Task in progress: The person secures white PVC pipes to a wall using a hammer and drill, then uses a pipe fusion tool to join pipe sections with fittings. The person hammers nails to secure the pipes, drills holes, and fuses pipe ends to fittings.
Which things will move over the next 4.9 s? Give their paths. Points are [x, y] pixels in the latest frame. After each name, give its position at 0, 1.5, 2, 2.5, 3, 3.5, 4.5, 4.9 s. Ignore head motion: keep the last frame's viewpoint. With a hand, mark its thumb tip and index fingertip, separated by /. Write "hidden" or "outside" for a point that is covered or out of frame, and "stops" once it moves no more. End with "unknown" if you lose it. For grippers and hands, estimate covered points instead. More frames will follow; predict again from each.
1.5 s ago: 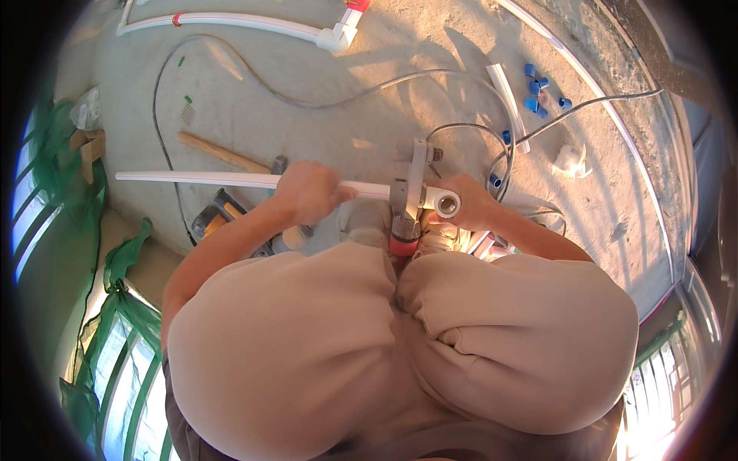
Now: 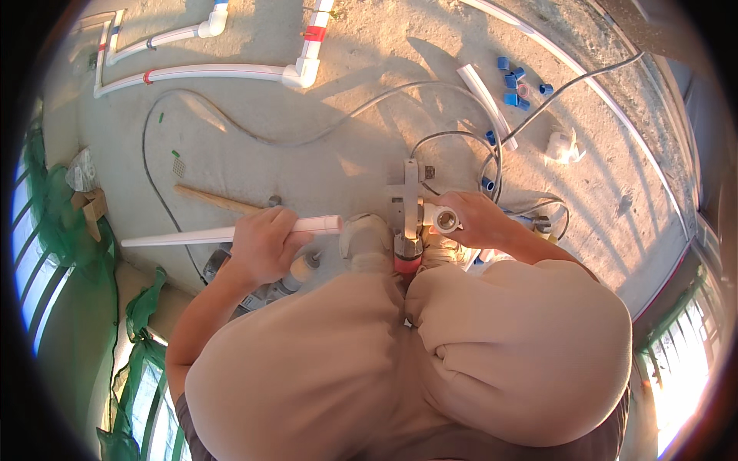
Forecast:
white pipe with red stripe: [231, 234] [276, 228] [278, 222] [275, 220] [264, 218] hidden hidden hidden
white elbow fitting with threaded metal insert: [443, 219] [509, 264] [506, 266] [498, 263] [496, 267] [492, 217] [509, 399] [504, 362]
left hand: [306, 237]/[283, 235] [397, 259]/[372, 244] [399, 256]/[376, 245] [396, 254]/[376, 241] [392, 257]/[377, 240] [321, 300]/[197, 348] unknown
right hand: [435, 234]/[432, 206] [472, 279]/[485, 232] [472, 272]/[483, 226] [463, 261]/[470, 220] [459, 261]/[468, 221] [394, 256]/[427, 154] [408, 420]/[495, 423] [402, 391]/[468, 366]

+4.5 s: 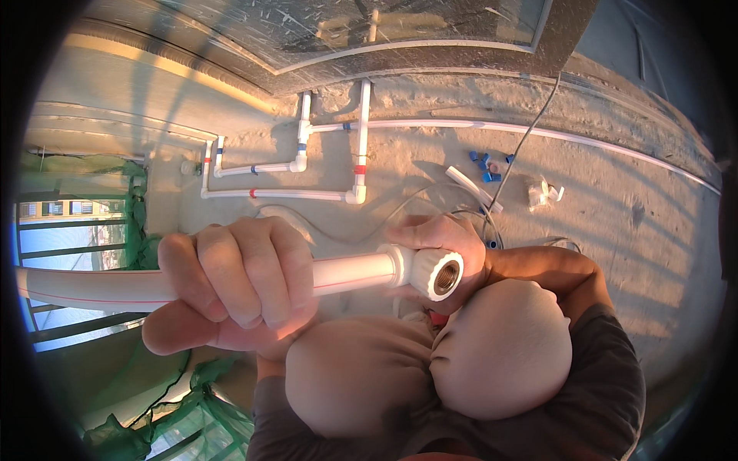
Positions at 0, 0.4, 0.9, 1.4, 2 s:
white pipe with red stripe: [161, 289] [166, 263] [217, 151] [228, 184] [197, 248]
white elbow fitting with threaded metal insert: [430, 272] [429, 261] [393, 236] [414, 245] [424, 260]
left hand: [145, 347]/[213, 310] [148, 290]/[219, 277] [260, 129]/[262, 161] [287, 165]/[268, 198] [276, 258]/[248, 251]
right hand: [382, 300]/[390, 239] [384, 294]/[388, 235] [397, 250]/[362, 230] [410, 268]/[398, 242] [388, 303]/[386, 253]

